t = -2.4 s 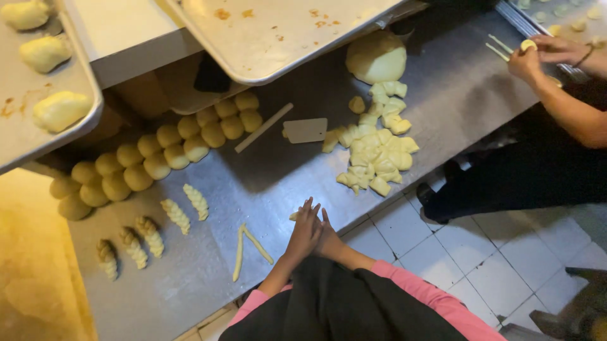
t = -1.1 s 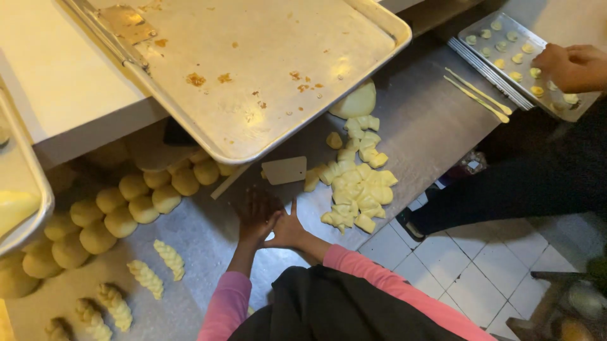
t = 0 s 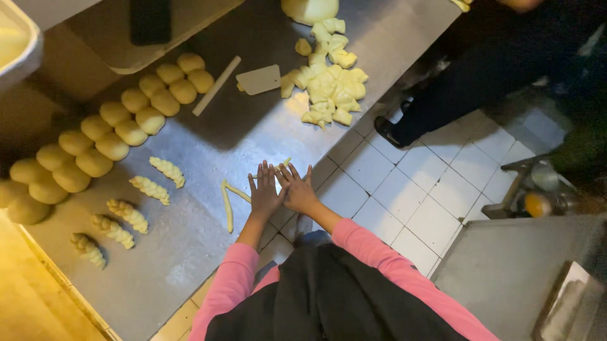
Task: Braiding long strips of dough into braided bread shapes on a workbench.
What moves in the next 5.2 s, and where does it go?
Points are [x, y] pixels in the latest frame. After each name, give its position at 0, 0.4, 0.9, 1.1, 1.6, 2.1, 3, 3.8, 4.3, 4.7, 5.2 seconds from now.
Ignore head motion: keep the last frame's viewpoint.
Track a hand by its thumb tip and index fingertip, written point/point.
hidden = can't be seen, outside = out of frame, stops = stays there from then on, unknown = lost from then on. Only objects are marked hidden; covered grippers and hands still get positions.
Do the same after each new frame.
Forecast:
dough strand: [277, 168] [268, 168] [264, 163] [262, 160] [257, 155] [260, 154] [285, 172] [244, 185] [247, 182] stops
dough strand: [228, 207] [228, 207] [228, 207] [228, 207] [228, 207] [228, 207] [228, 207] [228, 207] [228, 207] [219, 171] [211, 170]
dough strand: [239, 192] [239, 192] [239, 192] [239, 192] [239, 192] [239, 192] [239, 192] [239, 192] [239, 192] [239, 192] [220, 153]
left hand: [289, 184]/[269, 164] [283, 178]/[268, 162] [269, 168]/[255, 155] [260, 155]/[247, 142] [245, 137]/[226, 124] [251, 140]/[237, 124] [279, 172]/[281, 167] [255, 202]/[251, 195] [264, 202]/[259, 189] [250, 196]/[239, 186] [217, 182]/[214, 184]
right hand: [281, 198]/[276, 167] [278, 187]/[277, 162] [266, 169]/[272, 148] [260, 156]/[264, 136] [248, 135]/[246, 111] [253, 138]/[245, 119] [291, 167]/[291, 166] [239, 173]/[240, 172] [230, 171]/[240, 157] [230, 169]/[242, 160] [259, 183]/[264, 176]

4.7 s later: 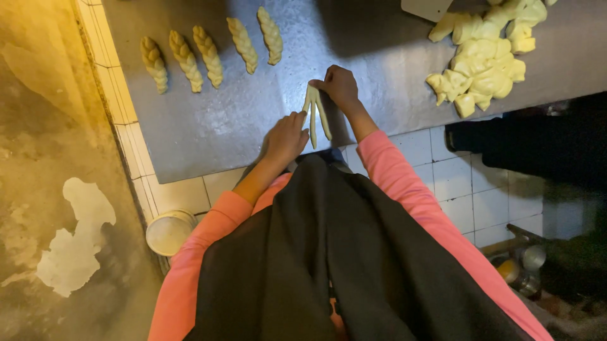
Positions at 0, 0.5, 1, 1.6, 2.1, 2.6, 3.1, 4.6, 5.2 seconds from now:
dough strand: [313, 117] [314, 116] [318, 99] [289, 98] [299, 97] [310, 93] [316, 90] [307, 106] [309, 110]
dough strand: [306, 104] [296, 92] [303, 74] [329, 90] [319, 102] [313, 104] hidden hidden hidden
dough strand: [322, 115] [323, 109] [302, 97] [312, 104] [320, 102] [328, 100] hidden hidden hidden
left hand: [308, 134]/[307, 117] [291, 92]/[286, 91] [294, 72]/[291, 66] [316, 113]/[322, 108] [295, 118]/[295, 101] [316, 120]/[313, 108] [293, 111]/[288, 102] [288, 124]/[287, 116] [304, 133]/[299, 124]
right hand: [310, 83]/[329, 84] [324, 122]/[333, 118] [312, 99]/[307, 100] [341, 91]/[335, 95] [323, 96]/[316, 96] [337, 110]/[340, 101] [305, 121]/[306, 113] [296, 137]/[306, 125] [307, 140]/[320, 128]

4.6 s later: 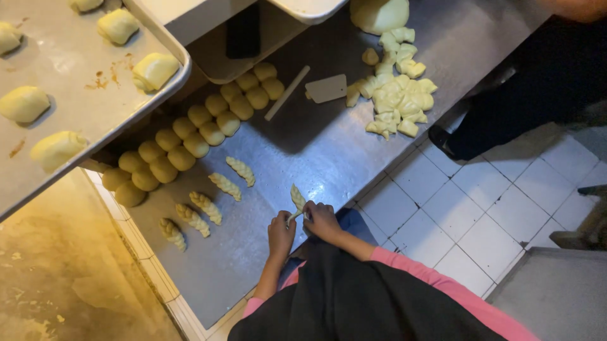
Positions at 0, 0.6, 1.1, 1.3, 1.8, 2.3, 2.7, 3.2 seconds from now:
left hand: [294, 219]/[290, 215] [309, 217]/[302, 214] [330, 228]/[320, 210] [333, 231]/[324, 210] [309, 222]/[303, 216] [309, 215]/[307, 214] [309, 220]/[305, 217] [316, 229]/[313, 215]
right hand: [305, 223]/[305, 211] [314, 219]/[315, 205] [317, 209]/[319, 208] [317, 212]/[321, 209] [317, 221]/[317, 215] [324, 227]/[312, 220] [316, 211]/[316, 206] [315, 209]/[316, 207]

